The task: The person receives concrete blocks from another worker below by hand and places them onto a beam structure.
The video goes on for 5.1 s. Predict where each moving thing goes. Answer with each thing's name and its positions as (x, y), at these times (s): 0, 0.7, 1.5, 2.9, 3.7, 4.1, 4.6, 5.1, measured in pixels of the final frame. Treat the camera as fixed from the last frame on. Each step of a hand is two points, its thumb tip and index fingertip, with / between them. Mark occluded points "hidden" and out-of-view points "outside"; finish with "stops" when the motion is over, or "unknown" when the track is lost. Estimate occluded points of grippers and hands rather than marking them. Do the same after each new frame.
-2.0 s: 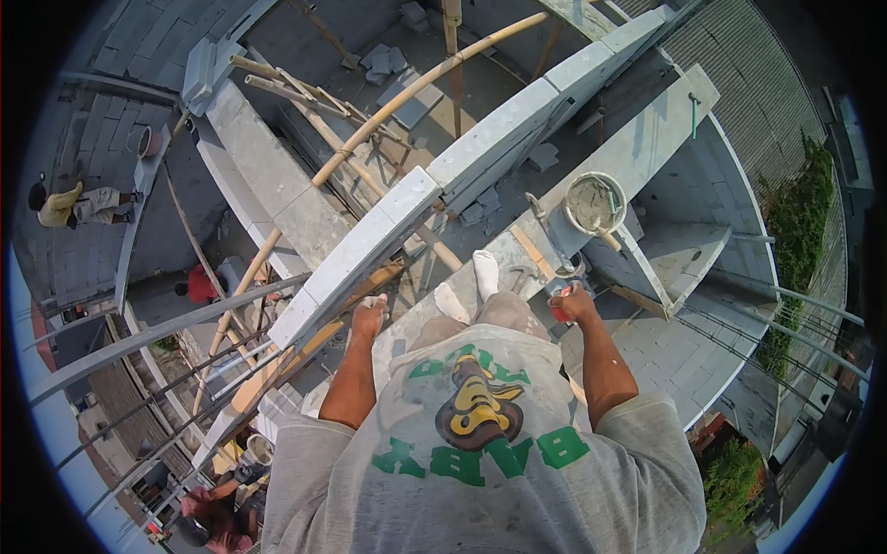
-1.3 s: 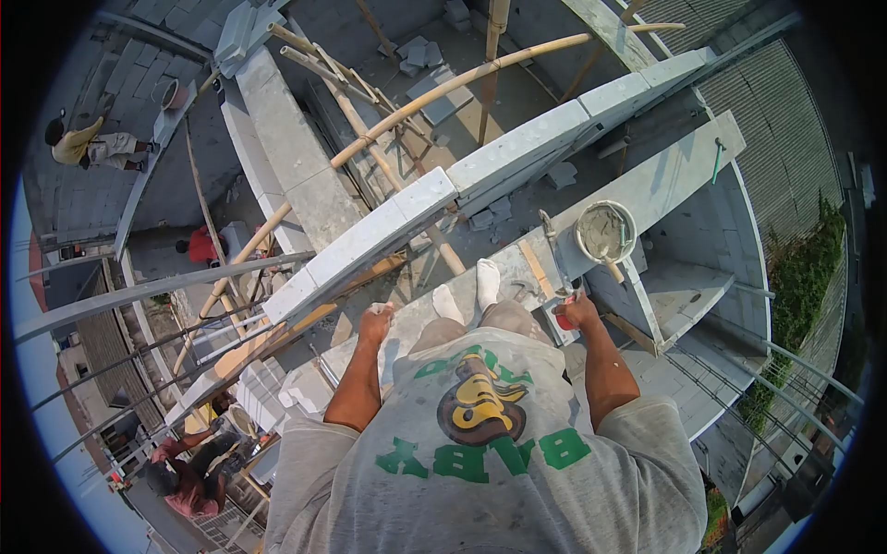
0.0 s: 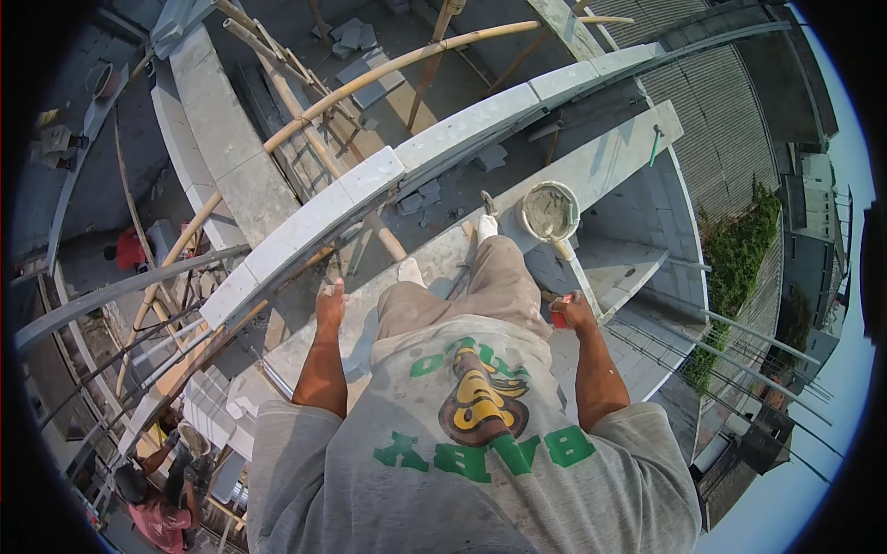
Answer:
red tape measure: (560, 314) (594, 290) (634, 297) (679, 234) (712, 171) (698, 124) (692, 117) (680, 94)
left hand: (339, 281)/(341, 291) (390, 241)/(393, 255) (577, 137)/(565, 146) (648, 106)/(638, 105) (626, 98)/(620, 105) (655, 123)/(647, 129) (640, 143)/(632, 154) (636, 173)/(631, 182)
right hand: (553, 308)/(567, 300) (590, 281)/(595, 278) (633, 288)/(636, 290) (681, 228)/(681, 235) (709, 165)/(709, 164) (695, 120)/(693, 117) (690, 116)/(683, 110) (677, 98)/(669, 89)

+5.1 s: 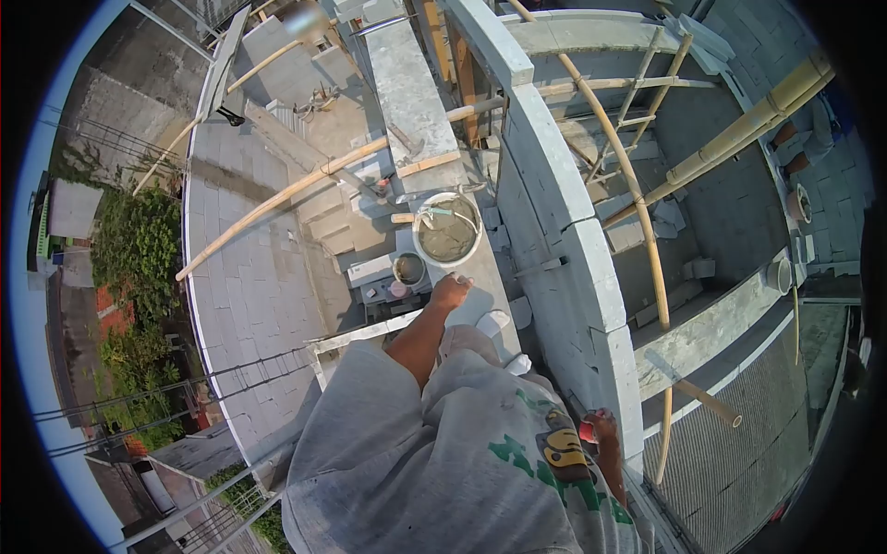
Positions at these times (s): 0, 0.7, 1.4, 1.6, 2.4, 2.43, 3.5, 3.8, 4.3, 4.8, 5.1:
white mortar bucket with trowel: (448, 230) (448, 230) (448, 227) (449, 227) (514, 314) (517, 322) (525, 450) (525, 450) (525, 450) (525, 450) hidden
red tape measure: (589, 431) (593, 423) (531, 336) (533, 334) (496, 440) (496, 446) (476, 435) (484, 425) (496, 410) (496, 410) hidden
left hand: (472, 282)/(461, 284) (444, 352)/(433, 351) (446, 233)/(437, 224) (452, 238)/(444, 230) (507, 344)/(508, 326) (509, 352)/(512, 334) (523, 443)/(529, 447) (530, 348)/(540, 336) (500, 399)/(495, 386) (517, 328)/(510, 323) (460, 226)/(452, 227)
right hand: (583, 418)/(595, 414) (582, 416)/(595, 408) (519, 338)/(540, 332) (521, 336)/(542, 332) (485, 437)/(495, 441) (485, 443)/(493, 447) (479, 429)/(472, 433) (494, 409)/(492, 412) (476, 419)/(472, 423) (519, 424)/(519, 431) (536, 310)/(536, 307)

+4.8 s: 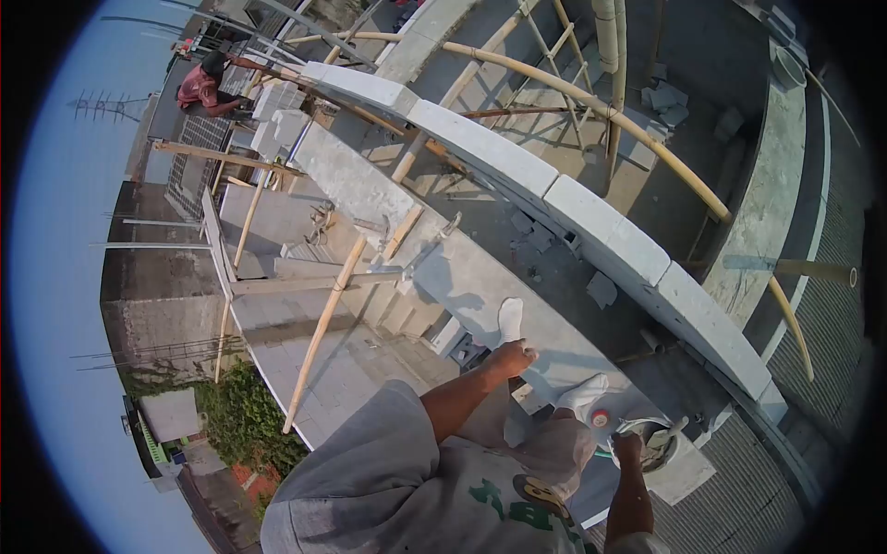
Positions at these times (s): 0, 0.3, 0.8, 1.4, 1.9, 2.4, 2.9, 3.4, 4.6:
left hand: (534, 355)/(528, 351) (415, 292)/(414, 295) (389, 351)/(397, 358) (384, 306)/(394, 312) (310, 305)/(318, 310) (363, 320)/(370, 323) (322, 307)/(333, 312) (378, 320)/(386, 327) (354, 336)/(366, 336)
right hand: (612, 434)/(617, 439) (525, 335)/(528, 329) (610, 301)/(613, 306) (515, 223)/(526, 222) (428, 179)/(435, 180) (432, 176)/(446, 171) (372, 181)/(383, 178) (389, 159)/(400, 156) (330, 176)/(337, 171)

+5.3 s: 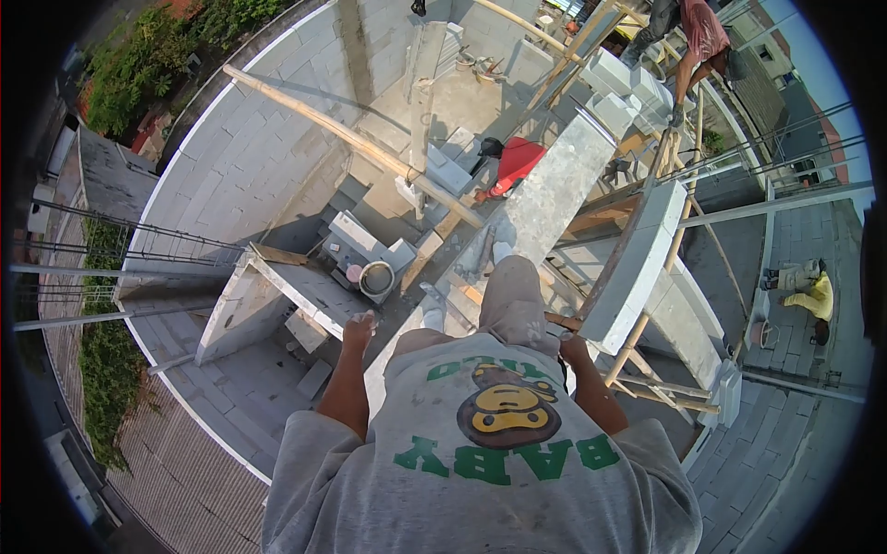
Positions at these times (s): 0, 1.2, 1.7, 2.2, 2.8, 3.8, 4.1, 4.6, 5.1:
gray claw hammer: (481, 255) (481, 255) (484, 253) (471, 307) (458, 310) (473, 309) stops
left hand: (371, 311)/(373, 320) (457, 263)/(454, 271) (461, 326)/(469, 330) (468, 325)/(475, 328) (463, 323)/(470, 325) (465, 255)/(466, 263) (491, 243)/(491, 252) (455, 232)/(455, 238) (428, 264)/(427, 272)
right hand: (554, 343)/(562, 344) (541, 245)/(545, 241) (483, 261)/(473, 258) (478, 312)/(477, 298) (462, 321)/(469, 314) (515, 237)/(522, 238) (546, 238)/(552, 242) (551, 250)/(559, 255) (573, 279)/(580, 285)

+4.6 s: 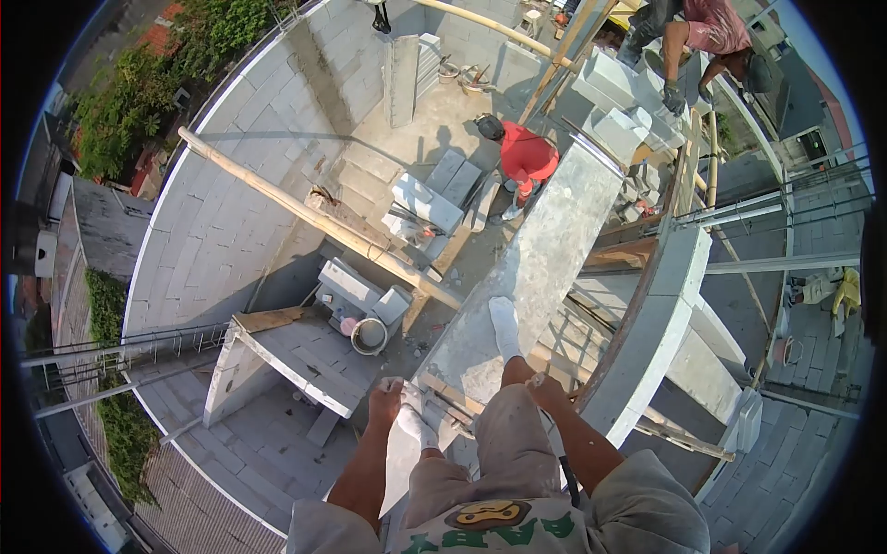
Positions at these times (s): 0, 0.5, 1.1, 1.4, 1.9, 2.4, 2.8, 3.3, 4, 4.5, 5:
left hand: (399, 380)/(402, 383) (366, 431)/(369, 433) (320, 455)/(325, 453) (336, 459)/(341, 459) (336, 457)/(341, 456) (366, 435)/(368, 435) (415, 350)/(410, 355) (460, 244)/(452, 255) (446, 239)/(446, 252) (435, 243)/(429, 259) (435, 233)/(435, 246)
right hand: (526, 384)/(538, 381) (550, 421)/(562, 419) (541, 444)/(557, 436) (551, 450)/(564, 450) (558, 448)/(572, 448) (569, 432)/(571, 432) (567, 357)/(570, 359) (570, 246)/(573, 254) (526, 246)/(532, 247) (518, 235)/(527, 241) (515, 222)/(538, 194)

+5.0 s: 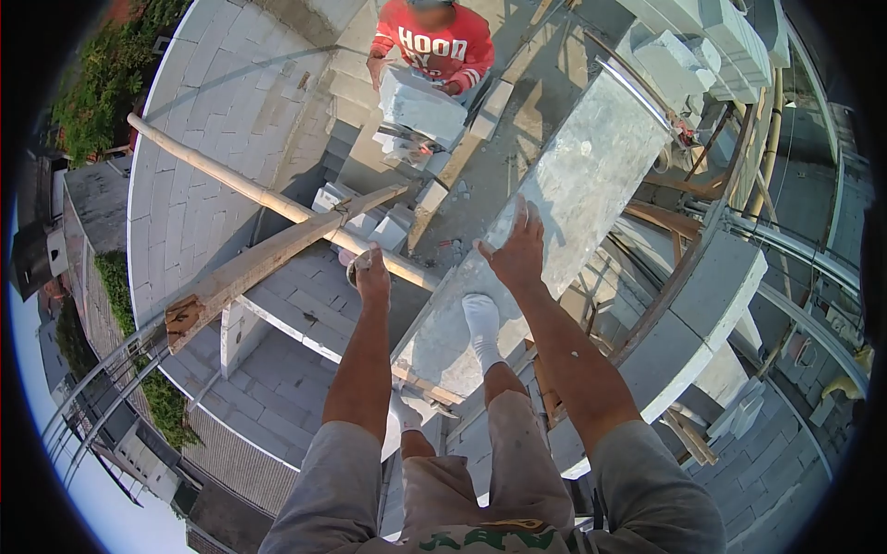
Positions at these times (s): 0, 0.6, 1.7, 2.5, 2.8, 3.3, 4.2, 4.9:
light gray concrete block: (421, 107) (376, 185) (472, 469) (636, 260) (630, 246) (639, 239) (585, 202) (562, 251)
left hand: (371, 246)/(378, 256) (356, 224)/(372, 221) (408, 292)/(435, 274) (446, 184)/(421, 199) (476, 156)/(452, 163) (456, 174)/(450, 180) (490, 142)/(475, 140) (465, 195)/(456, 192)
right hand: (480, 243)/(522, 197) (408, 210)/(393, 177) unknown

